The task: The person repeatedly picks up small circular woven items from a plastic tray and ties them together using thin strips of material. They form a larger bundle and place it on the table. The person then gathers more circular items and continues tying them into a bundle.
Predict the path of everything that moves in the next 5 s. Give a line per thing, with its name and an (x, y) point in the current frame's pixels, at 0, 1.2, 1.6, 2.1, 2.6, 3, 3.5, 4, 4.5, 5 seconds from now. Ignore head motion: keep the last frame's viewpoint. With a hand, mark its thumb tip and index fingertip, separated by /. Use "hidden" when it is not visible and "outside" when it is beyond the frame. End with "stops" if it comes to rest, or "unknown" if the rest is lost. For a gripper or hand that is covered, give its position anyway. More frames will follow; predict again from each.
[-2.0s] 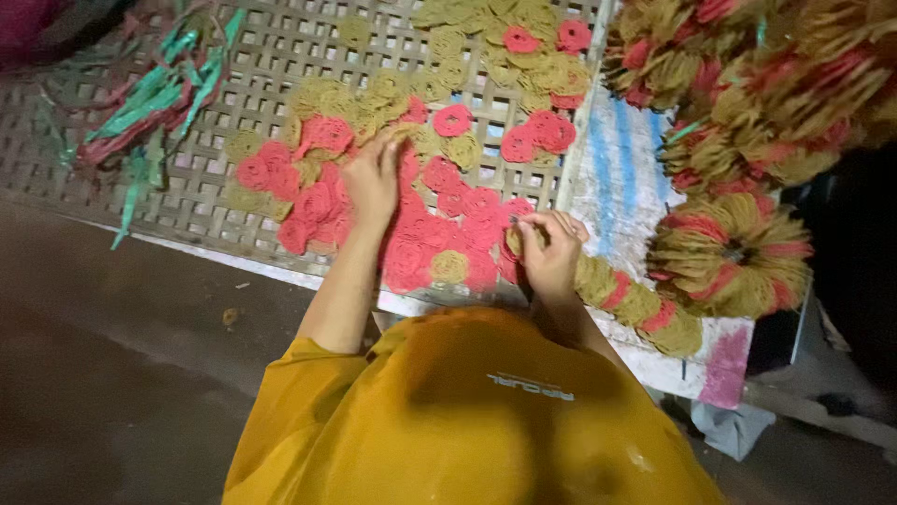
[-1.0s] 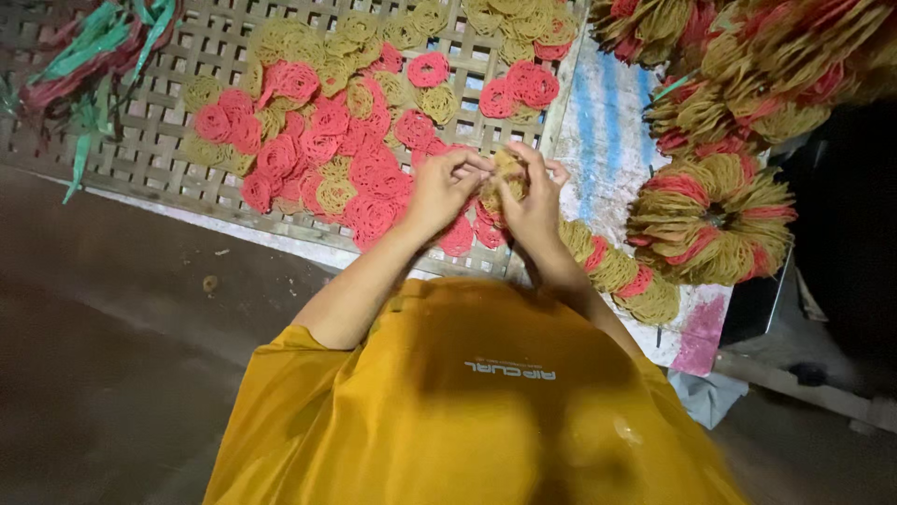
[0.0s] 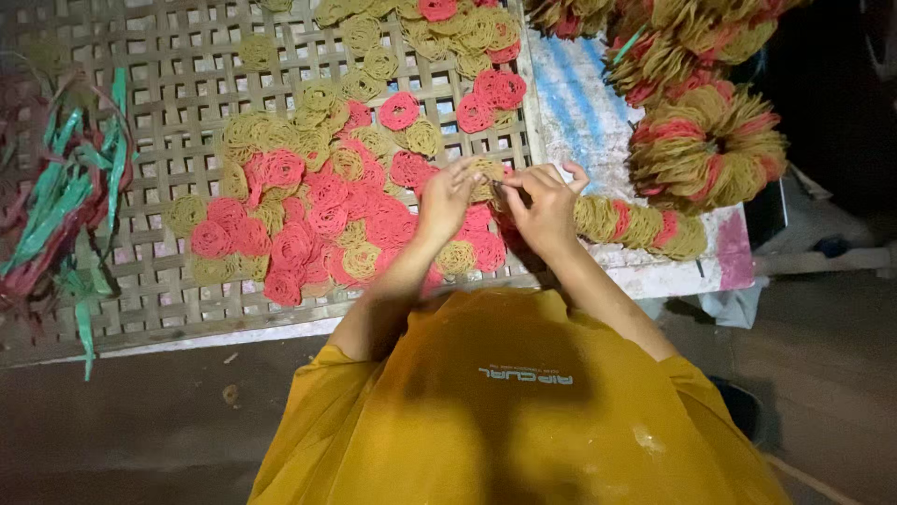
tan woven disc: hidden hidden (454, 164) (495, 176) hidden hidden hidden hidden hidden hidden
tan woven disc: (346, 164) (346, 164) (346, 164) (346, 164) (346, 164) (393, 163) (449, 161) (487, 166) (505, 187) hidden
left hand: (477, 177)/(479, 155) (319, 158)/(310, 145) (438, 172)/(442, 162) (491, 185)/(494, 172) (504, 186)/(504, 172) (354, 172)/(334, 162) (433, 158)/(435, 146) (481, 183)/(488, 163) (492, 183)/(492, 176) (498, 177)/(501, 175)
right hand: (504, 188)/(506, 185) (524, 180)/(518, 175) (501, 181)/(502, 180) (499, 184)/(511, 168) (520, 185)/(515, 173) (516, 187)/(512, 183) (496, 181)/(500, 180) (502, 176)/(502, 173) (515, 180)/(505, 165) (501, 183)/(502, 179)

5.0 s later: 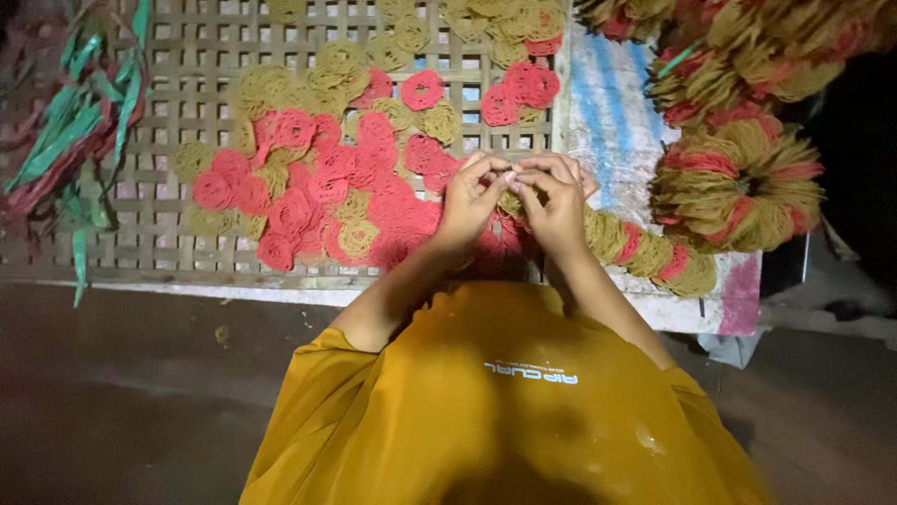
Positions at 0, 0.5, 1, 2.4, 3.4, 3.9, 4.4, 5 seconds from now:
pink woven disc: (422, 154) (422, 154) (478, 167) hidden hidden hidden hidden hidden
pink woven disc: (422, 90) (422, 90) (422, 90) (422, 90) (431, 78) (505, 162) (514, 182) hidden
left hand: (511, 178)/(514, 176) (405, 175)/(425, 138) (459, 170)/(466, 160) (474, 178)/(483, 164) (426, 93)/(428, 78) (484, 173)/(499, 155) (508, 168)/(515, 163) (433, 166)/(456, 146)
right hand: (512, 185)/(515, 180) (522, 178)/(525, 178) (502, 182)/(507, 181) (507, 180)/(511, 183) (506, 177)/(512, 180) (505, 172)/(512, 174) (522, 181)/(522, 169) (486, 176)/(483, 170)

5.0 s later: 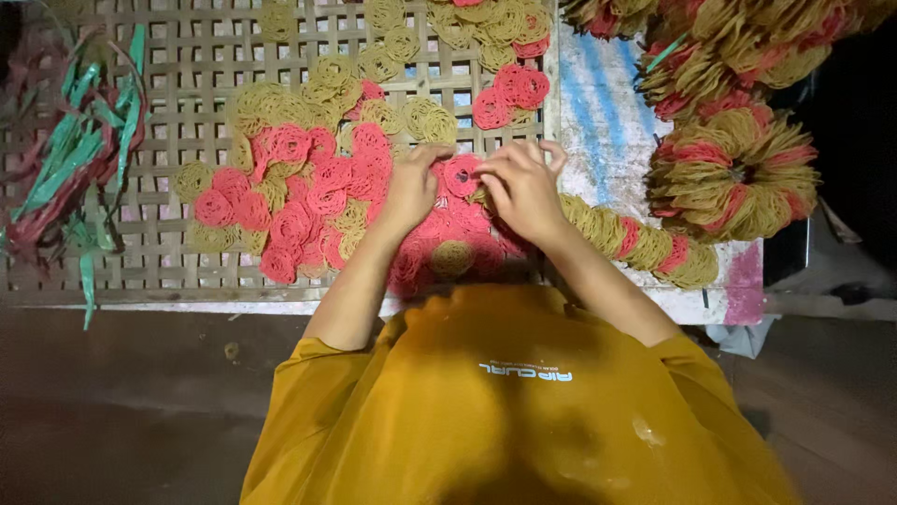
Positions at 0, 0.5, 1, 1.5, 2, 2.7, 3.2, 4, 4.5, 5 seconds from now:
pink woven disc: (461, 174) (453, 175) (488, 188) (521, 183) hidden hidden hidden hidden hidden hidden
pink woven disc: hidden hidden hidden hidden (478, 162) (484, 171) (482, 167) (465, 159) (431, 142) (431, 142)
left hand: (429, 172)/(451, 151) (443, 176)/(452, 162) (490, 181)/(489, 172) (466, 190)/(470, 154) (458, 166)/(466, 157) (474, 176)/(478, 161) (467, 171)/(473, 159) (456, 173)/(457, 153) (454, 196)/(467, 174) (464, 176)/(476, 149)
right hand: (482, 179)/(478, 173) (474, 177)/(464, 165) (488, 165)/(489, 161) (535, 184)/(529, 179) (502, 177)/(506, 177) (500, 176)/(505, 177) (500, 178)/(502, 176) (498, 177)/(500, 175) (520, 175)/(525, 176) (495, 180)/(496, 178)

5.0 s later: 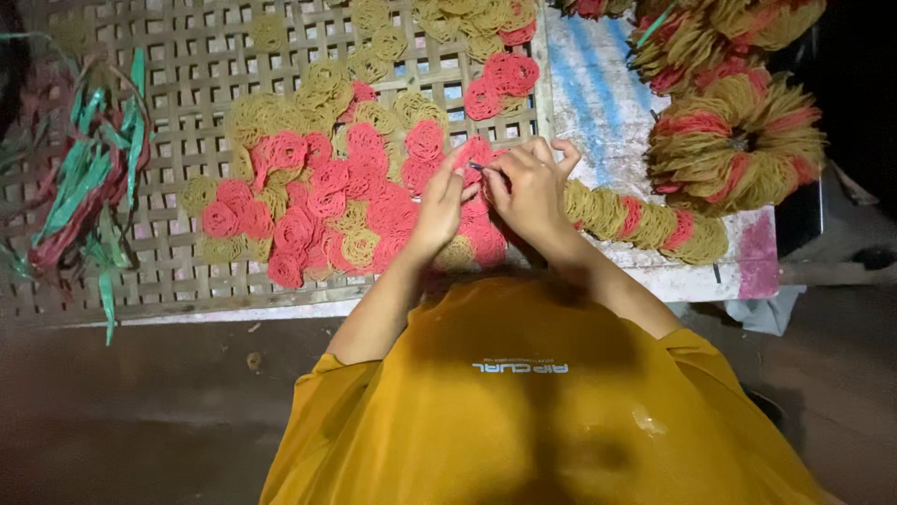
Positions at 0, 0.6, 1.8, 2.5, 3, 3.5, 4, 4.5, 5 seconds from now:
string of tan and pink woven discs: (605, 212) (609, 212) (616, 213) (587, 212) (531, 201) (472, 163) (470, 164) (452, 156) (468, 157)
left hand: (460, 169)/(470, 141) (456, 183)/(473, 156) (490, 192)/(493, 181) (466, 194)/(464, 192) (362, 155)/(355, 150) (344, 182)/(333, 155) (331, 167)/(330, 159) (289, 173)/(291, 167) (375, 115)/(385, 114)
right hand: (490, 169)/(491, 167) (484, 172)/(493, 176) (500, 189)/(504, 187) (711, 263)/(709, 267) (721, 193)/(723, 191) (604, 129)/(613, 101) (610, 120)/(614, 112) (607, 107)/(610, 101) (564, 91)/(564, 89)

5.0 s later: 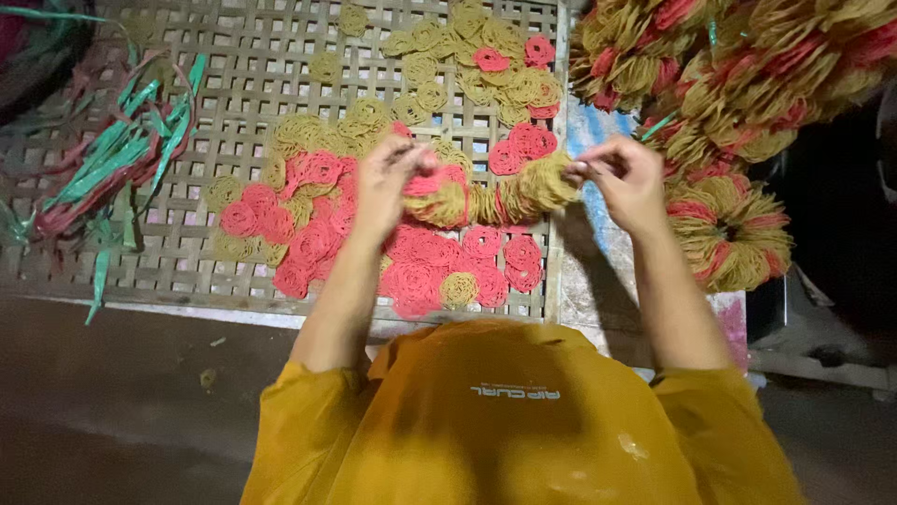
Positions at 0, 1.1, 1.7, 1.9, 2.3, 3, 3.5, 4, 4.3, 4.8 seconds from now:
string of tan and pink woven discs: (491, 202) (503, 179) (518, 223) (516, 222) (530, 218) (501, 230) (494, 223) (518, 213) (510, 225) (520, 229)
left hand: (415, 151)/(424, 151) (377, 125)/(377, 129) (543, 182)/(548, 184) (539, 185)/(543, 189) (541, 189)/(545, 178) (521, 196)/(533, 196) (464, 196)/(472, 183) (489, 167)/(492, 166) (463, 190)/(466, 190) (472, 188)/(478, 188)
right hand: (583, 162)/(583, 160) (647, 132)/(642, 137) (561, 164)/(556, 152) (561, 196)/(556, 172) (556, 177)/(559, 174) (539, 211)/(538, 203) (529, 249)/(524, 247) (576, 208)/(579, 212) (552, 222)/(552, 228) (564, 222)/(566, 225)

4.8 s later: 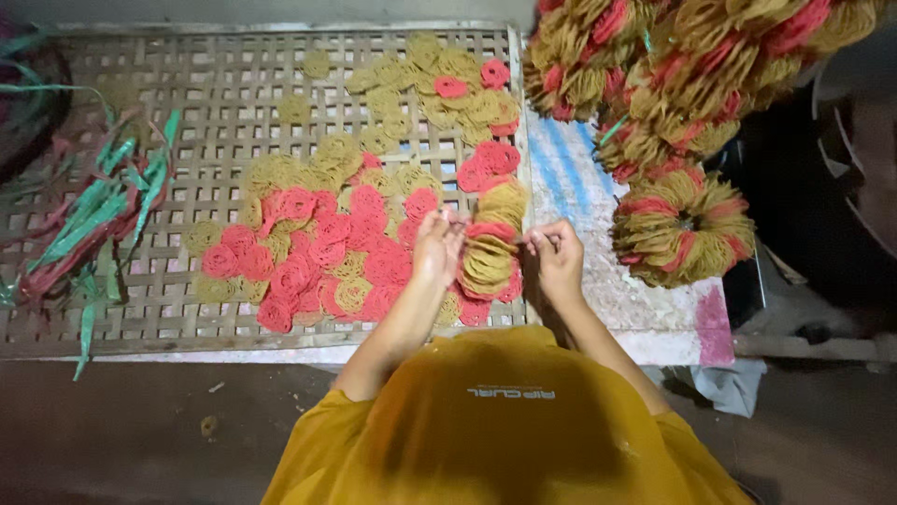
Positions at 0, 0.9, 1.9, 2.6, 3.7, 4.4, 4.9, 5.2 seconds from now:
string of tan and pink woven discs: (493, 241) (501, 254) (491, 253) (473, 250) (455, 236) (464, 234) (486, 255) (476, 241)
left hand: (443, 208)/(449, 207) (499, 218)/(508, 216) (491, 217)/(497, 213) (476, 205)/(483, 197) (403, 192)/(388, 197) (426, 208)/(467, 210) (444, 219)/(491, 231) (410, 195)/(474, 204)
right hand: (535, 230)/(537, 233) (515, 223)/(509, 213) (505, 204)/(504, 204) (498, 220)/(499, 212) (493, 251)/(498, 249) (488, 245)/(480, 231) (510, 243)/(508, 234) (525, 248)/(576, 177)

